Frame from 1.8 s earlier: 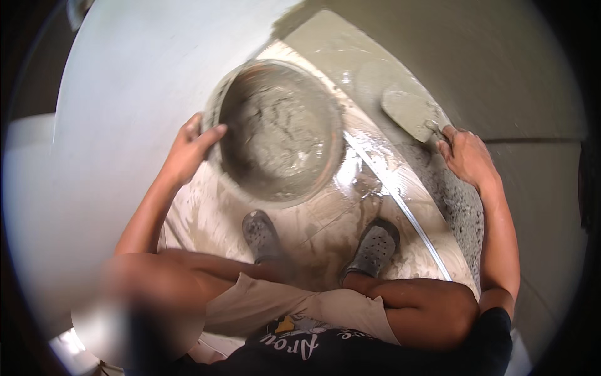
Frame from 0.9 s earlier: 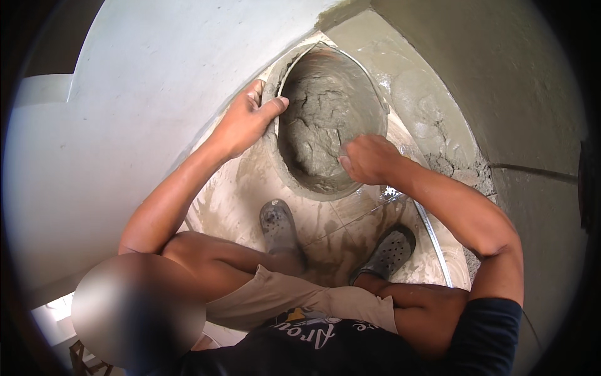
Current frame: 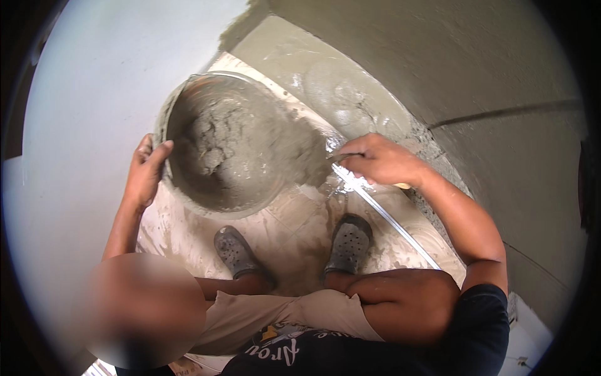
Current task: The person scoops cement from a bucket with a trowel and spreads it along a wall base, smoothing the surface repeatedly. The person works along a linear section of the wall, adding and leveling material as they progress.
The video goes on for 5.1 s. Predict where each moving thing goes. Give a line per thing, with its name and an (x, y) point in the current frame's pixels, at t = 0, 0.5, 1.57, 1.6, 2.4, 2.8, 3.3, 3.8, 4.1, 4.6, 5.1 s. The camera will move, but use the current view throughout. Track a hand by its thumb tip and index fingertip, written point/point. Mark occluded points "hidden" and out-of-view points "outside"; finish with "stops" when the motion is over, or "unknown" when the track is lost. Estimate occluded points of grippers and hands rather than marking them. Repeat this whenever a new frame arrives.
round cement bucket: (225, 145) (218, 145) (212, 148) stops
trowel with wooden handle: (324, 157) (397, 150) (395, 163) (396, 164) (382, 142) (394, 139) (411, 160) (411, 156) (395, 141) (402, 144) (412, 167)
left hand: (166, 141)/(170, 134) (157, 142)/(161, 139) (151, 145)/(156, 137) stops
right hand: (343, 161)/(342, 162) (410, 166)/(412, 156) (407, 169)/(411, 169) (406, 171)/(410, 171) (390, 148)/(394, 149) (402, 146)/(405, 153) (417, 172)/(419, 176) (414, 168)/(416, 173) (398, 156)/(402, 160) (401, 151)/(402, 160) (414, 165)/(414, 173)

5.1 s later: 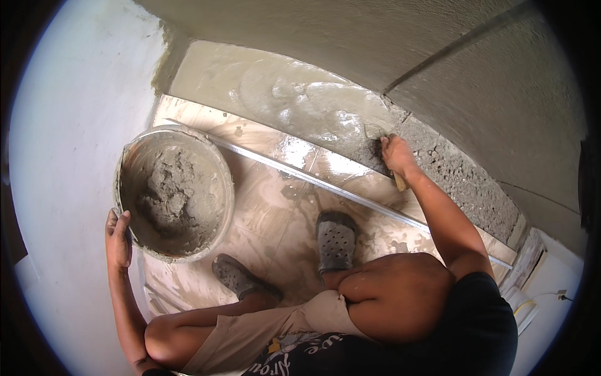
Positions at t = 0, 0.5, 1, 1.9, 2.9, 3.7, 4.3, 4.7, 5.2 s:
round cement bucket: (174, 194) (173, 194) (173, 195) (171, 199) (175, 191) (171, 195) (196, 220) (221, 219) (226, 206)
trowel with wooden handle: (381, 138) (394, 152) (372, 145) (330, 127) (182, 156) (194, 182) (252, 213) (251, 222) (259, 238)
left hand: (124, 212)/(126, 202) (122, 212)/(122, 201) (124, 214)/(125, 202) (125, 222)/(126, 210) (137, 195)/(139, 196) (135, 179)/(138, 170) (167, 211)/(163, 208) (185, 211)/(182, 210) (168, 211)/(167, 206)
right hand: (382, 137)/(386, 144) (405, 155)/(409, 151) (387, 150)/(388, 147) (341, 131)/(348, 130) (202, 153)/(199, 141) (214, 196)/(209, 184) (269, 222)/(282, 220) (259, 230)/(272, 225) (292, 244)/(301, 243)

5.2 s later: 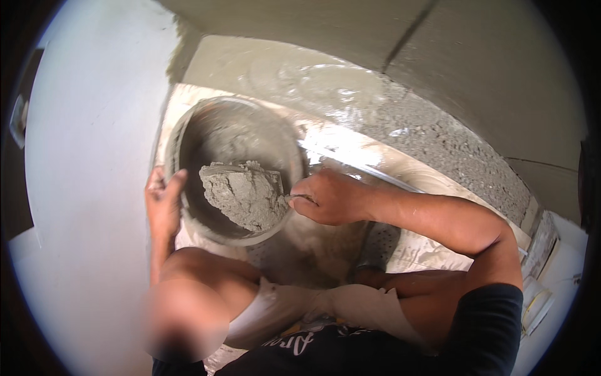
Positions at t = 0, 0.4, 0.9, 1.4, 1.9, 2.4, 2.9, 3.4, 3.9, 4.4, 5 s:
round cement bucket: (236, 170) (228, 171) (222, 174) (208, 178) (202, 178) (207, 174) (204, 173) (210, 172) (215, 175) (202, 178) (207, 170)
trowel with wooden handle: (268, 196) (406, 133) (421, 119) (417, 138) (440, 157) (444, 158) (463, 154) (460, 155) (447, 144) (404, 130) (462, 167)
left hand: (179, 172)/(178, 169) (169, 173)/(168, 172) (164, 178)/(167, 168) (151, 181)/(155, 169) (146, 178)/(150, 167) (151, 170)/(154, 159) (149, 170)/(154, 158) (154, 170)/(159, 158) (158, 173)/(162, 165) (146, 171)/(153, 161) (152, 166)/(157, 156)
right hand: (300, 201)/(310, 205) (423, 153)/(413, 145) (428, 141)/(428, 135) (423, 146)/(428, 148) (446, 171)/(449, 170) (447, 170)/(450, 170) (466, 166)/(466, 173) (462, 159)/(461, 164) (452, 154)/(456, 164) (407, 145)/(409, 143) (467, 174)/(467, 172)

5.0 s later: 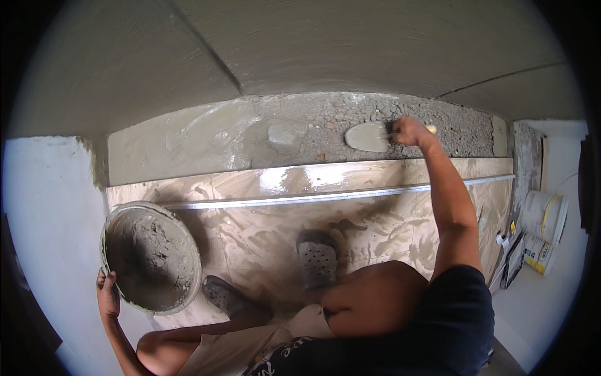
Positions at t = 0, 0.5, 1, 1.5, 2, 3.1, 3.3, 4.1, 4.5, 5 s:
round cement bucket: (151, 258) (153, 261) (153, 260) (148, 256) (144, 257) (154, 246) (158, 231) (162, 229) (157, 250) (157, 257)
trowel with wooden handle: (383, 136) (392, 133) (398, 133) stops
left hand: (112, 273)/(113, 263) (114, 275)/(114, 265) (114, 277)/(115, 267) (109, 271)/(109, 261) (101, 271)/(109, 275) (106, 281)/(106, 278) (103, 271)/(103, 270) (102, 266)/(101, 266) (112, 260)/(113, 256) (115, 270)/(117, 265)
right hand: (396, 138)/(397, 134) (396, 125)/(396, 120) (330, 130)/(321, 105) (331, 136)/(317, 123) (317, 129)/(315, 127) (327, 114)/(332, 108) (355, 144)/(361, 138) (431, 230)/(433, 229) (391, 126)/(392, 120) (337, 121)/(347, 111)

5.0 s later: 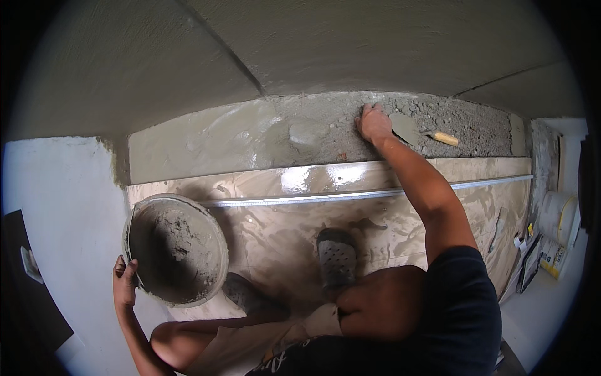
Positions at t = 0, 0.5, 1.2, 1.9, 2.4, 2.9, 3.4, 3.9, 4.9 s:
trowel with wooden handle: (419, 132) (419, 132) (419, 132) (420, 131) (390, 124) (321, 116) (317, 117) (319, 107) (301, 120)
left hand: (133, 261)/(135, 256) (130, 262)/(132, 258) (128, 266)/(122, 260) (137, 269)/(129, 266) (132, 273)/(125, 271) (131, 271)/(122, 269) (132, 271)/(125, 270) (133, 271)/(126, 270) (134, 272)/(130, 268)
right hand: (357, 120)/(367, 111) (356, 128)/(358, 110) (487, 217)/(486, 204) (444, 135)/(443, 129) (418, 135)/(419, 124) (333, 114)/(344, 120) (337, 119)/(343, 121) (344, 122)/(344, 115) (315, 124)/(324, 122)

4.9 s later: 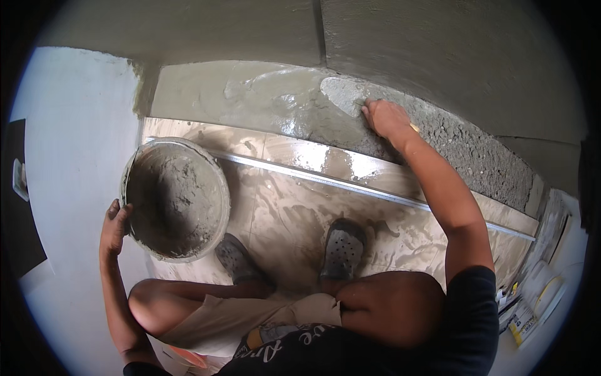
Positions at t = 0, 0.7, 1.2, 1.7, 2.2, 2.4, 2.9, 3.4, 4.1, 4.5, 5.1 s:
round cement bucket: (176, 199) (173, 199) (171, 205) (166, 214) (166, 210) stops
trowel with wooden handle: (355, 102) (376, 122) (361, 133) (395, 141) (388, 123) (386, 118) (395, 136) (370, 131) (413, 138) (330, 123) (406, 147)
left hand: (128, 206)/(123, 201) (126, 208)/(119, 203) (123, 211)/(125, 209) (119, 217)/(115, 212) (120, 216)/(121, 211) (120, 216)/(122, 211) (122, 218)/(122, 213) (123, 217)/(124, 212) (122, 217)/(122, 212) (122, 219)/(123, 215) (121, 215)/(125, 209)
right hand: (365, 110)/(373, 111) (390, 130)/(398, 130) (373, 145)/(378, 139) (406, 141)/(421, 151) (404, 135)/(414, 141) (396, 129)/(404, 135) (405, 132)/(413, 149) (378, 127)/(395, 132) (428, 143)/(435, 144) (340, 127)/(349, 128) (420, 149)/(427, 152)

